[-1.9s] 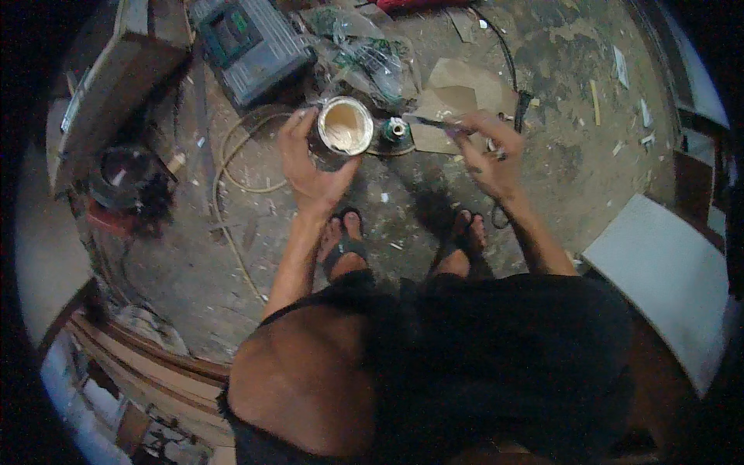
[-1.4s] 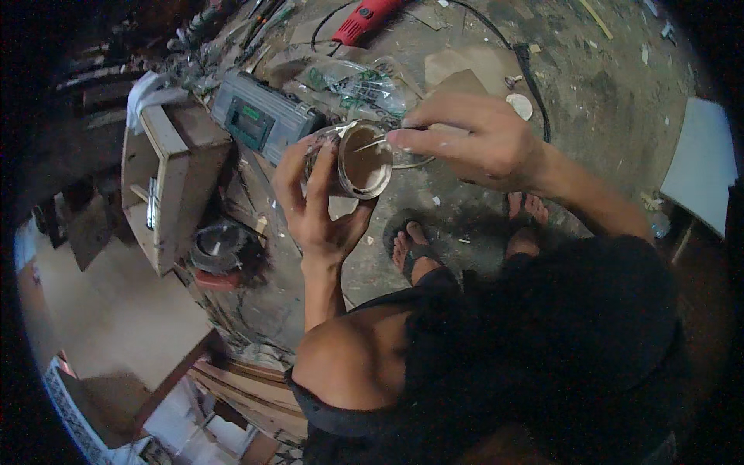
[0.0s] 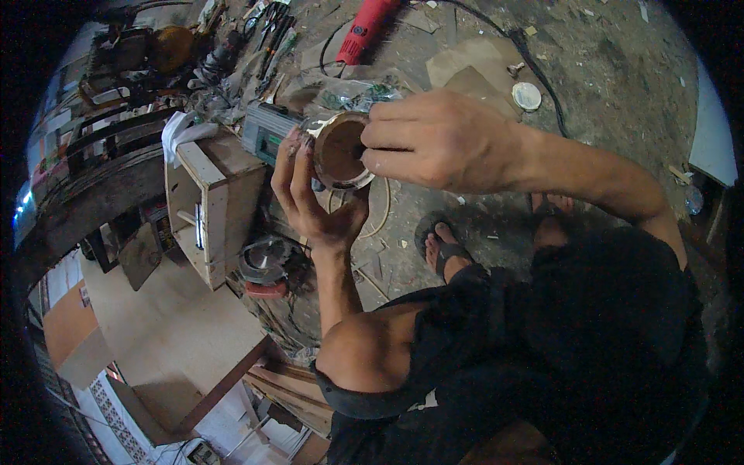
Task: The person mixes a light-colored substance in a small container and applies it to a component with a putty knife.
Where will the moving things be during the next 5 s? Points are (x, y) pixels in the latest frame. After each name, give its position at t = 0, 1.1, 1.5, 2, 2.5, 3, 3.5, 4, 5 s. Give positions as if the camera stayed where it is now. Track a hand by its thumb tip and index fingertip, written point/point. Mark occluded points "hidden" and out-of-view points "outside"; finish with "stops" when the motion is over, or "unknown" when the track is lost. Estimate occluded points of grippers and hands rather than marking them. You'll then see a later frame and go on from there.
small metal can of cream putty: (339, 151) hidden hidden (80, 71) (130, 43) (167, 40) (174, 42) (169, 45) (135, 58)
putty knife: (359, 151) (131, 109) hidden hidden (136, 21) outside outside outside (170, 21)

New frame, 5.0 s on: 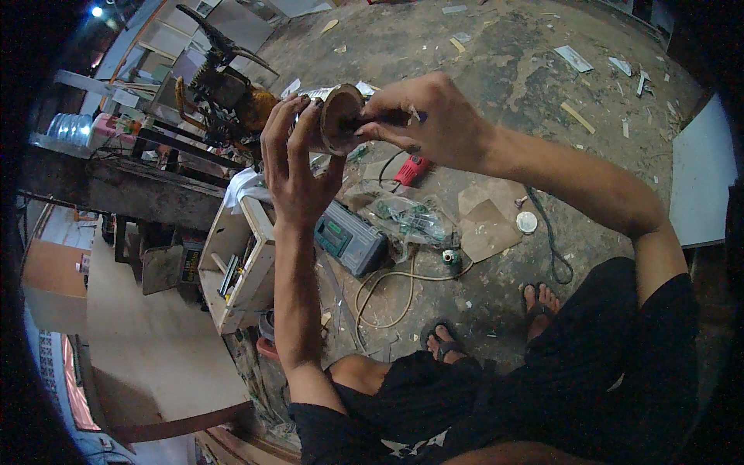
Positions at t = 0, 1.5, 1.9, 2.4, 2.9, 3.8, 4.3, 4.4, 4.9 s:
small metal can of cream putty: (332, 120) (424, 256) (425, 257) (425, 259) stops
putty knife: (370, 119) (465, 242) (471, 245) (469, 244) (467, 245) stops
left hand: (337, 140)/(314, 104) (438, 267)/(405, 250) (439, 268)/(407, 251) (438, 269)/(407, 254) stops
right hand: (369, 130)/(371, 119) (476, 241)/(472, 231) (481, 244)/(478, 238) (479, 243)/(477, 238) (483, 244)/(474, 237) (477, 244)/(469, 241) stops

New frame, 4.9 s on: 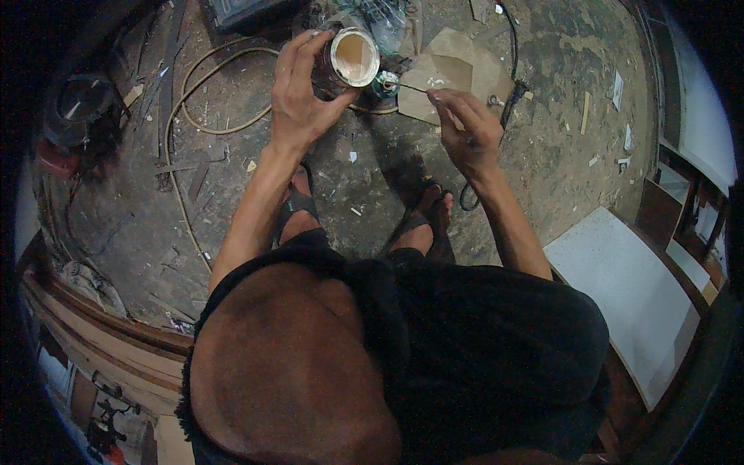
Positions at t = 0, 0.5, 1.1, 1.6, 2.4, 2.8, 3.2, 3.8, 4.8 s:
small metal can of cream putty: (349, 62) (346, 61) (347, 60) (347, 61) (347, 61) (347, 61) (347, 60) (348, 60) outside
putty knife: (417, 90) (413, 95) (413, 100) (418, 92) (417, 92) (411, 96) (410, 100) (428, 92) (666, 80)
right hand: (440, 104)/(434, 95) (433, 112)/(424, 103) (433, 121)/(423, 109) (440, 108)/(439, 95) (437, 113)/(438, 98) (432, 117)/(423, 106) (431, 124)/(425, 108) (442, 99)/(444, 92) (657, 142)/(697, 138)

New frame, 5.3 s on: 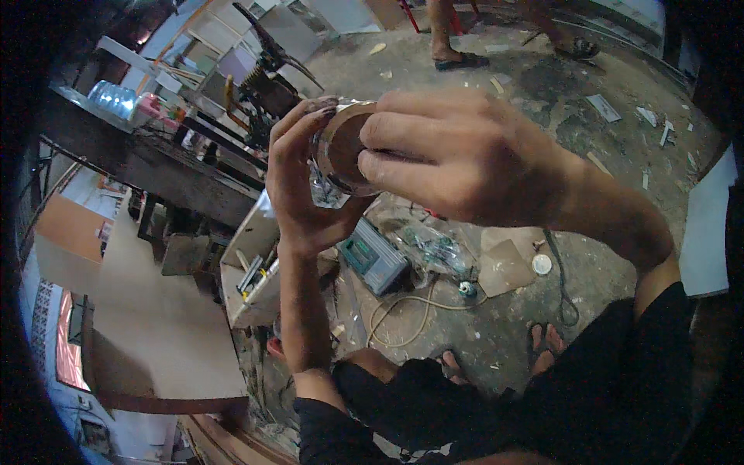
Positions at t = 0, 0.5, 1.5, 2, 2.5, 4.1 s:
small metal can of cream putty: (348, 148) (355, 129) (347, 144) (361, 129) (368, 130) (367, 139)
putty knife: (404, 214) (353, 142) (341, 145) (362, 107) (373, 110) (377, 158)
left hand: (380, 182)/(322, 113) (397, 161)/(309, 119) (389, 167)/(299, 136) (386, 149)/(330, 100) (375, 151)/(363, 99) (373, 155)/(354, 118)
right hand: (404, 181)/(381, 162) (406, 171)/(378, 145) (393, 156)/(377, 146) (402, 118)/(403, 114) (416, 113)/(401, 110) (416, 156)/(408, 152)

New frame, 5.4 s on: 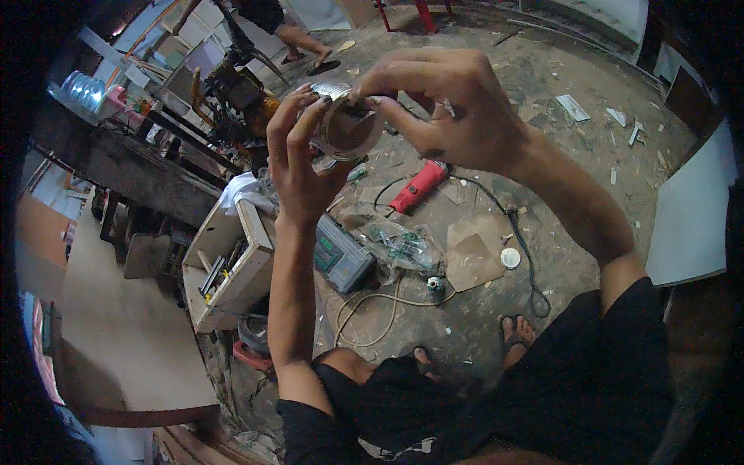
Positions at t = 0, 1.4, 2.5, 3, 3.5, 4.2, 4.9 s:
small metal can of cream putty: (345, 121) (341, 121) (325, 121) (320, 121) (323, 121) (332, 115) (330, 119)
putty knife: (363, 105) hidden (345, 128) (346, 144) (340, 142) (347, 132) (354, 123)
left hand: (357, 139)/(325, 100) (350, 139)/(338, 105) (351, 139)/(295, 103) (355, 143)/(287, 119) (357, 137)/(281, 115) (342, 138)/(317, 98) (346, 138)/(300, 95)
right hand: (384, 110)/(368, 87) (396, 129)/(383, 124) (383, 153)/(377, 138) (387, 154)/(375, 142) (380, 165)/(369, 150) (393, 153)/(372, 133) (391, 149)/(376, 133)

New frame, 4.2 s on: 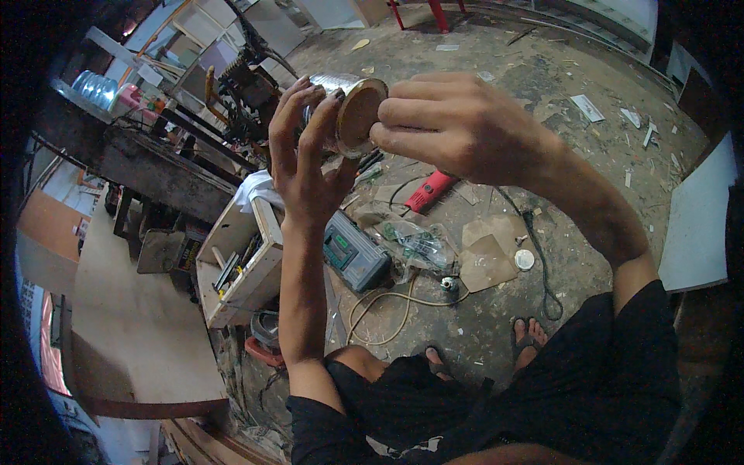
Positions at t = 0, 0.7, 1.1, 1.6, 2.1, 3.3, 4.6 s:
small metal can of cream putty: (349, 114) (346, 118) (337, 120) (339, 120) (357, 114) (428, 272) (413, 290)
putty knife: (364, 131) (370, 122) (362, 142) (359, 135) (366, 126) (475, 268) (467, 286)
left hand: (358, 137)/(333, 97) (362, 137)/(316, 95) (369, 137)/(301, 112) (366, 132)/(301, 110) (376, 132)/(332, 97) (443, 284)/(408, 263) (427, 299)/(393, 284)
right hand: (410, 152)/(389, 133) (408, 148)/(392, 132) (404, 160)/(395, 146) (396, 161)/(387, 148) (407, 151)/(387, 135) (494, 274)/(484, 274) (485, 284)/(475, 284)

